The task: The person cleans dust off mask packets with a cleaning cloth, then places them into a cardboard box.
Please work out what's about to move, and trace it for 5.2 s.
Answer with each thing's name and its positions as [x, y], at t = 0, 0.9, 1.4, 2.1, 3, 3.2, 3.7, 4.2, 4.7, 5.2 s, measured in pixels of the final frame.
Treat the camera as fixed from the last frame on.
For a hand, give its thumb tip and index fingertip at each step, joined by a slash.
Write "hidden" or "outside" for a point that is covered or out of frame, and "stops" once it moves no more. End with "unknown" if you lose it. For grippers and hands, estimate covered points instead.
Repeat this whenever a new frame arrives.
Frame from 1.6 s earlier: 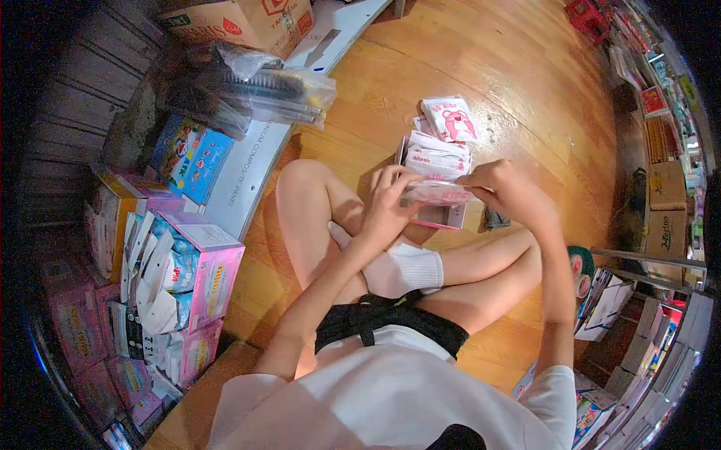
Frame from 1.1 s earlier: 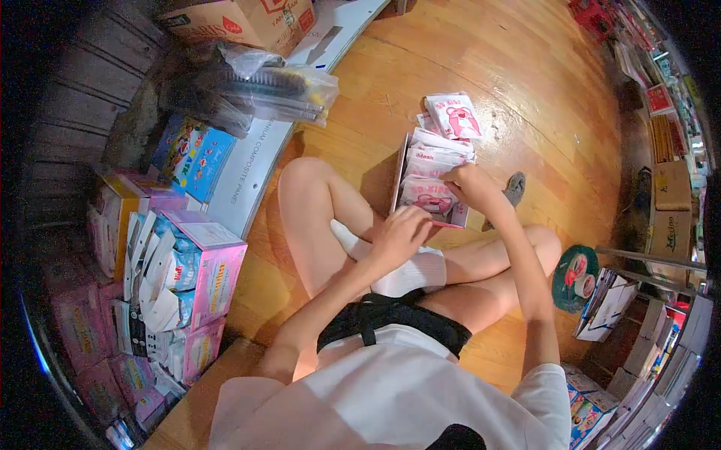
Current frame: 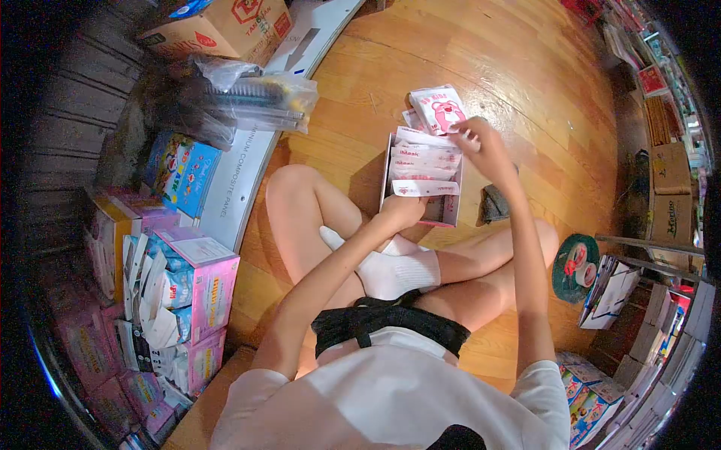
pink and white mask packet: [439, 110] [491, 103] [470, 183] [429, 191] [428, 202] [429, 198] [418, 195] [422, 189] stops
left hand: [426, 193]/[426, 187] [428, 191]/[419, 201] [423, 179]/[430, 188] [417, 172]/[422, 187] [420, 174]/[433, 192] [418, 178]/[416, 184] [425, 215]/[422, 208] stops
right hand: [455, 139]/[454, 127] [511, 119]/[517, 112] [478, 201]/[490, 178] [462, 203]/[463, 192] [453, 208]/[452, 202] [453, 202]/[452, 198] [447, 189]/[447, 185] [458, 187]/[452, 179] [444, 102]/[441, 85] [445, 111]/[447, 94]

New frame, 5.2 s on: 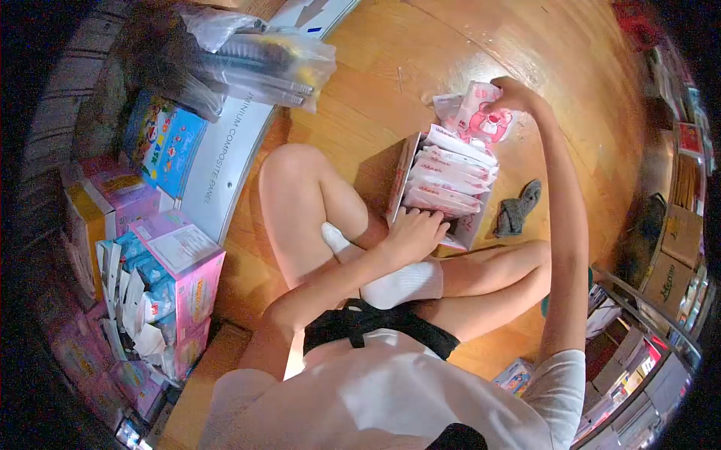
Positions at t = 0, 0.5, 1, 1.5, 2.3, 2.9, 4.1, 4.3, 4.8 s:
pink and white mask packet: [486, 112] [527, 201] [538, 269] [459, 250] [435, 228] [433, 220] [447, 213] stops
pink and white mask packet: [452, 116] [452, 116] [452, 116] [452, 116] [452, 116] [452, 116] [486, 120] [521, 134] [474, 213]
left hand: [444, 227]/[434, 224] [447, 223]/[435, 221] [447, 213]/[435, 213] [427, 204]/[428, 207] [429, 237]/[429, 229] [436, 228]/[426, 220] [445, 214]/[429, 221] [442, 221]/[429, 223] [439, 225]/[432, 216]
right hand: [486, 112]/[491, 90] [533, 194]/[532, 185] [556, 260]/[559, 249] [506, 255]/[504, 249] [440, 219]/[440, 202] [454, 210]/[452, 204] [504, 117]/[505, 100] [553, 158]/[562, 136] [530, 249]/[534, 237]

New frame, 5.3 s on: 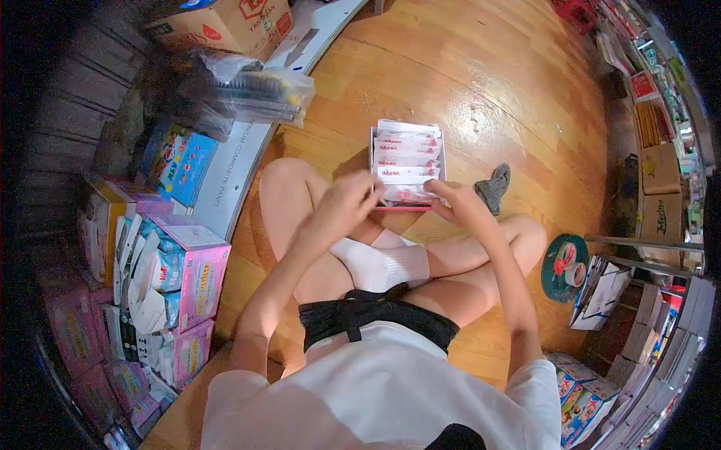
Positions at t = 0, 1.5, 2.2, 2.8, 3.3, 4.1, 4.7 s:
left hand: [380, 197]/[379, 190] [387, 184]/[383, 165] [383, 193]/[370, 167] [377, 189]/[372, 183] [380, 190]/[372, 175] [386, 182]/[370, 151] [385, 183]/[370, 150]
right hand: [435, 203]/[431, 188] [427, 186]/[427, 182] [443, 196]/[448, 182] [430, 197]/[440, 178] [428, 193]/[435, 181] [421, 190]/[427, 166] [416, 191]/[430, 153]

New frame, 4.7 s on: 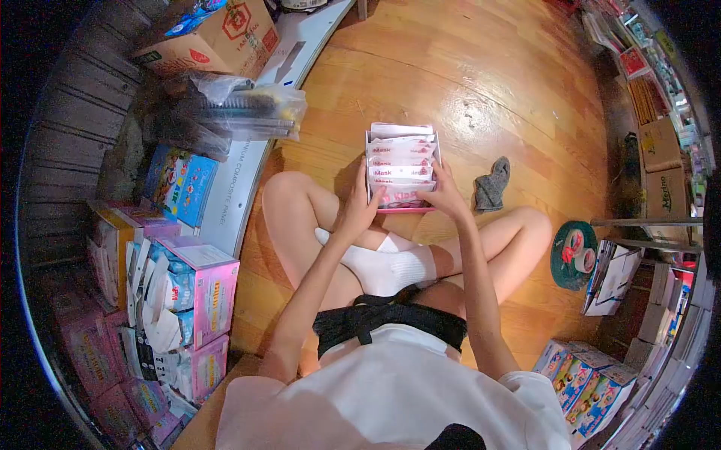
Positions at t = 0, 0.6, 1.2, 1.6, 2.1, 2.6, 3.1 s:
left hand: [384, 188]/[366, 157] [384, 189]/[365, 159] [368, 155]/[347, 135] [376, 131]/[374, 125] [374, 130]/[369, 117] [393, 133]/[393, 136] [400, 137]/[395, 136]
right hand: [415, 193]/[427, 154] [409, 190]/[421, 141] [442, 132]/[444, 123] [422, 124]/[421, 120] [427, 124]/[426, 118] [418, 136]/[422, 137] [409, 129]/[412, 129]

